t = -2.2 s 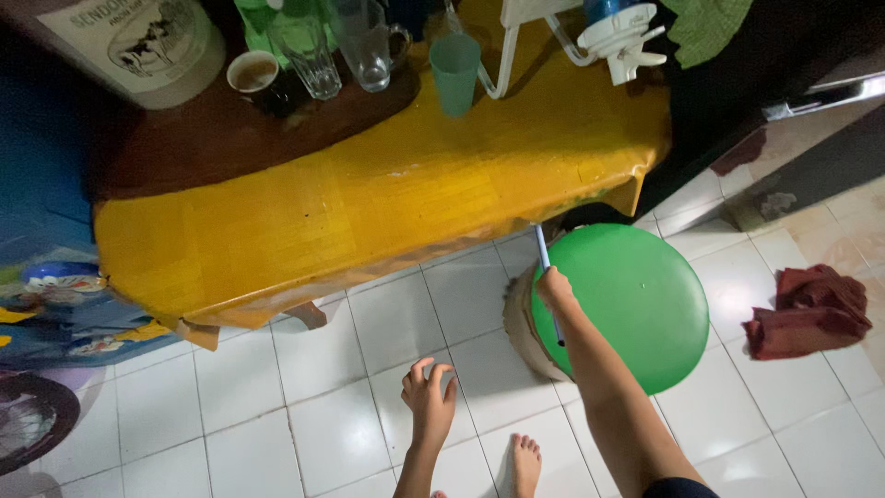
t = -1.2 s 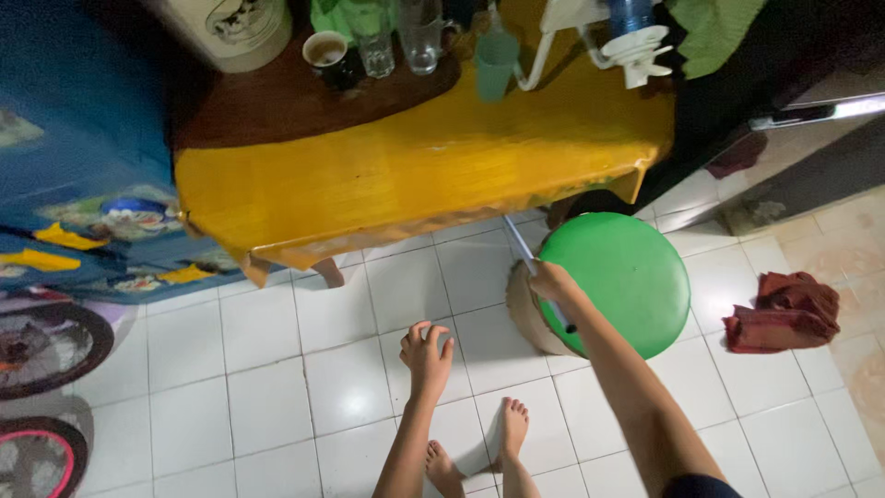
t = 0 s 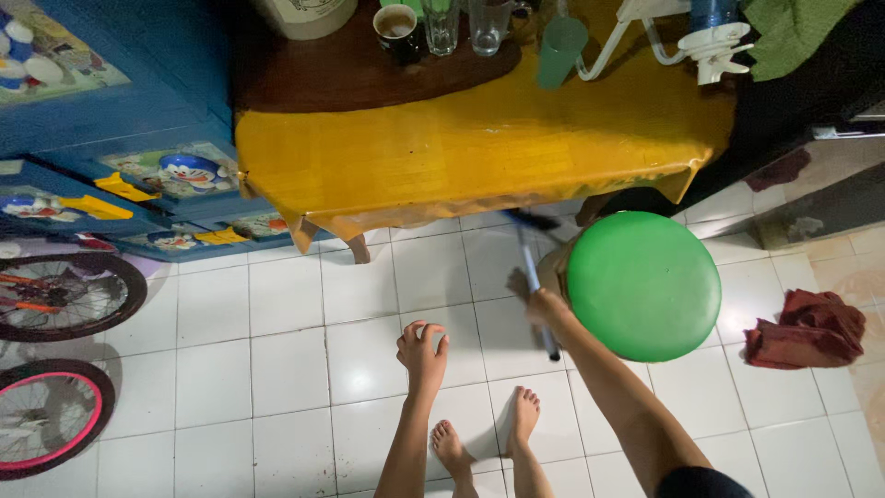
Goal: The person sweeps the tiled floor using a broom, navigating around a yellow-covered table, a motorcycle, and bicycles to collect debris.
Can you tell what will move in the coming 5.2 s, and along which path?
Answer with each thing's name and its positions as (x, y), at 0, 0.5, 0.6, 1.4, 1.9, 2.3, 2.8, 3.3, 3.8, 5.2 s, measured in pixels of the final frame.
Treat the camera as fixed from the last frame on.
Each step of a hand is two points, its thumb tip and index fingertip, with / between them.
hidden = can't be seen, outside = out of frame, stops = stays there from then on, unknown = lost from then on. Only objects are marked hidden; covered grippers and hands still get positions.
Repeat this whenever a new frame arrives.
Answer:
blue broom with black bristles: (531, 270) (507, 294) (533, 276) (473, 338) (550, 314) (561, 298) (542, 297) (512, 287) (481, 279) (441, 278)
round stool with green top: (640, 286) (640, 286) (640, 286) (640, 286) (640, 286) (631, 284) (623, 289) (577, 274) (549, 247) (543, 226)
left hand: (446, 339)/(441, 332) (464, 348)/(459, 339) (465, 352)/(460, 342) (532, 364)/(532, 339) (595, 310)/(589, 313) (608, 289)/(605, 285) (586, 294)/(584, 289) (549, 277)/(548, 271) (525, 263)/(521, 259) (490, 254)/(485, 250)
right hand: (537, 318)/(539, 308) (577, 349)/(570, 340) (573, 337)/(572, 328) (539, 355)/(540, 367) (702, 326)/(697, 319) (711, 300)/(731, 297) (677, 306)/(704, 308) (613, 310)/(647, 313) (571, 264)/(614, 253) (493, 237)/(527, 212)

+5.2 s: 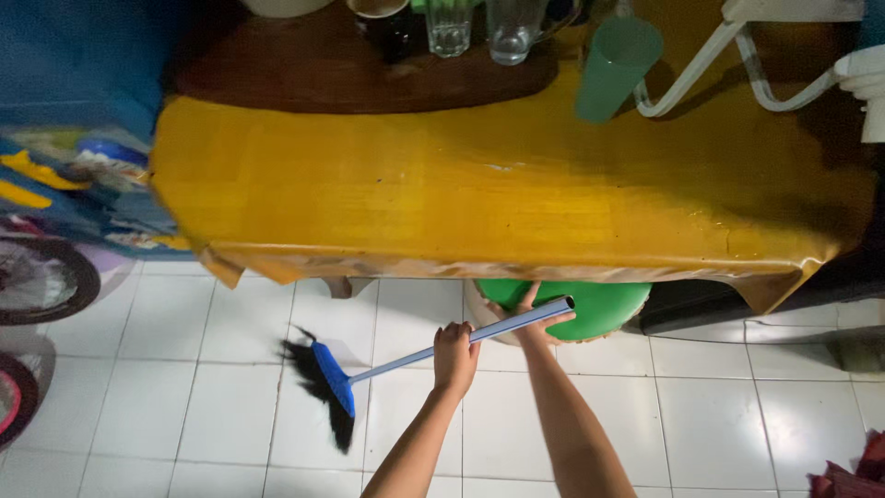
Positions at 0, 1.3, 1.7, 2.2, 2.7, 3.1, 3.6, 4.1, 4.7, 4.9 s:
blue broom with black bristles: (404, 361) outside outside outside outside outside outside outside (201, 426) (179, 447)
round stool with green top: (560, 307) (542, 296) stops
left hand: (477, 340)/(472, 332) outside outside outside outside outside outside outside outside outside
right hand: (489, 311)/(540, 286) outside outside outside outside outside outside outside (264, 479)/(279, 465) (226, 468)/(239, 457)

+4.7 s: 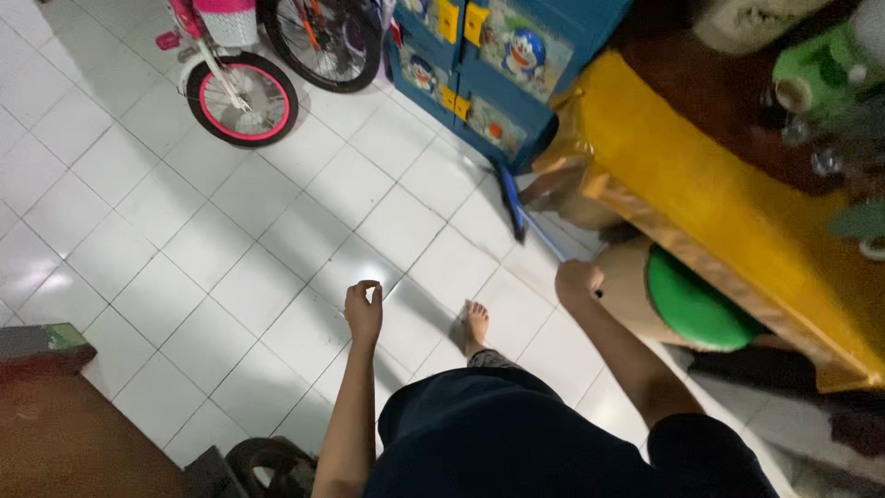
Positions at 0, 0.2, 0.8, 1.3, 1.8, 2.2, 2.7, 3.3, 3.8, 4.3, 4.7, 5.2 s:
blue broom with black bristles: (542, 237) (511, 238) (493, 161) (467, 174) (515, 148) (562, 116) (571, 105) (532, 112) (449, 148) (512, 122) (400, 156) (410, 79)
left hand: (377, 286)/(376, 284) (385, 265)/(382, 263) (388, 220)/(386, 220) (384, 172)/(384, 170) (412, 148)/(411, 146) (408, 155)/(407, 152) (401, 150)/(400, 148) (388, 152)/(390, 150) (392, 143)/(394, 140) (354, 154)/(355, 154) (325, 161)/(326, 162) (282, 164)/(283, 166)
right hand: (566, 279)/(569, 278) (535, 262)/(537, 262) (553, 189)/(553, 186) (508, 202)/(509, 200) (590, 120)/(593, 123) (603, 76)/(606, 76) (552, 109)/(558, 108) (529, 145)/(534, 143) (486, 173)/(485, 171) (539, 159)/(544, 159) (444, 178)/(443, 178) (456, 98)/(459, 98)

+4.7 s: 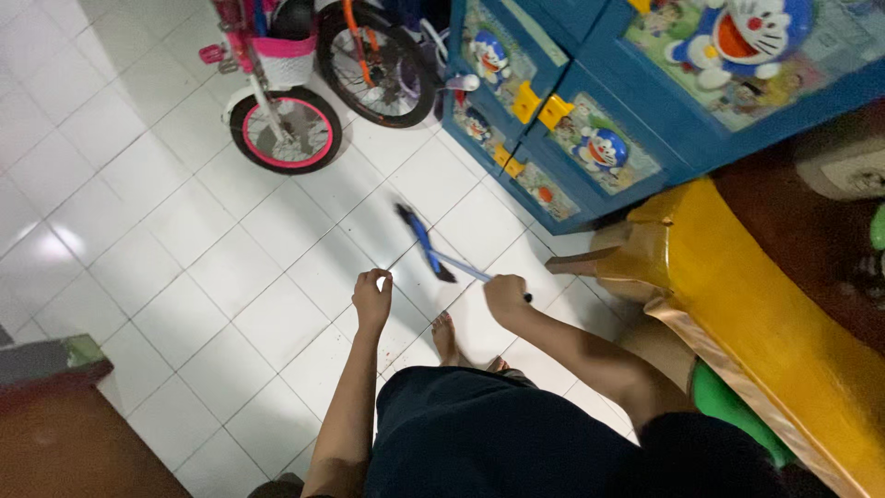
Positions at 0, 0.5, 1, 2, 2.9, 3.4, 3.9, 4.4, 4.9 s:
blue broom with black bristles: (462, 266) (482, 186) (387, 200) (326, 169) (315, 261) (469, 338) (282, 222) (292, 283) (409, 368)
left hand: (389, 278)/(388, 277) (345, 281)/(344, 280) (318, 262)/(318, 264) (322, 264)/(322, 266) (397, 365)/(395, 366) (476, 398)/(476, 402) (414, 351)/(414, 353) (404, 335)/(404, 337) (423, 387)/(424, 388)
right hand: (507, 298)/(505, 298) (530, 216)/(531, 214) (437, 196)/(439, 197) (367, 128)/(370, 130) (346, 205)/(344, 205) (433, 290)/(431, 290) (249, 160)/(247, 155) (275, 205)/(279, 209) (365, 320)/(367, 320)

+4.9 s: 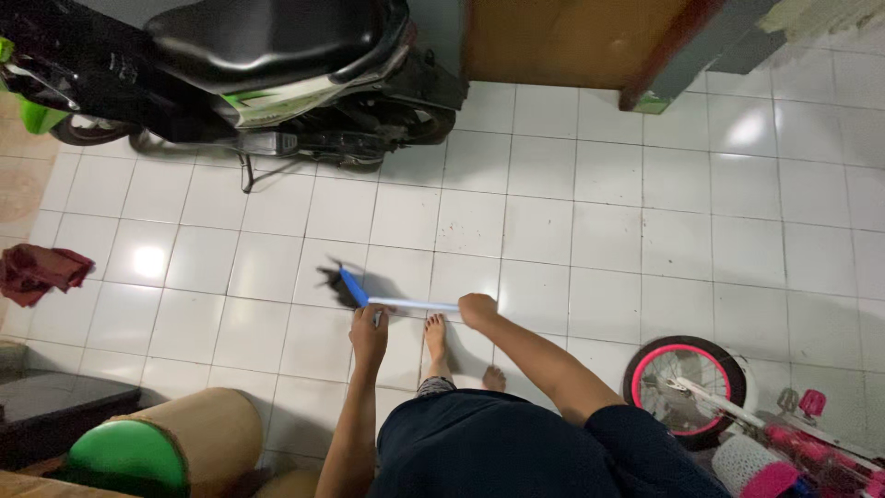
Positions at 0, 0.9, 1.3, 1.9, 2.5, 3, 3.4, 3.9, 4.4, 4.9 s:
blue broom with black bristles: (409, 304) (498, 225) (365, 240) (514, 164) (539, 171) (632, 179) (634, 100) outside outside outside
left hand: (386, 311)/(384, 310) (385, 243)/(385, 240) (343, 256)/(342, 255) (404, 201)/(402, 199) (480, 160)/(479, 158) (507, 147)/(506, 147) (504, 111)/(504, 111) outside outside outside
right hand: (472, 312)/(471, 312) (560, 256)/(560, 254) (420, 244)/(422, 246) (575, 185)/(575, 191) (599, 197)/(597, 203) (704, 203)/(708, 214) (695, 104)/(694, 111) outside outside outside

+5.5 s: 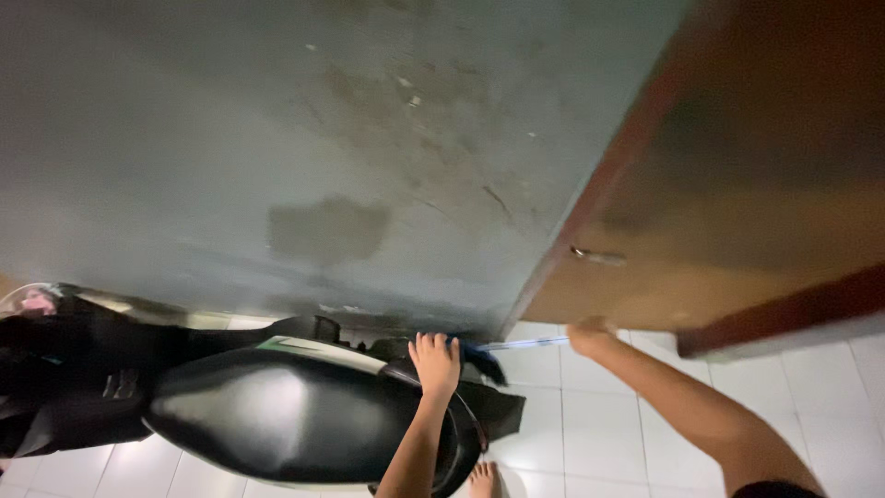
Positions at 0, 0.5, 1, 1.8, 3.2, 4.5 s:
blue broom with black bristles: (523, 343) (647, 398) (601, 434) (715, 471) outside outside
left hand: (455, 342)/(443, 338) (506, 365)/(496, 359) (555, 394)/(546, 388) (620, 413)/(609, 407) (761, 463)/(740, 455) (870, 495)/(852, 486)
right hand: (572, 315)/(575, 298) (722, 415)/(713, 415) (692, 491)/outside outside outside outside

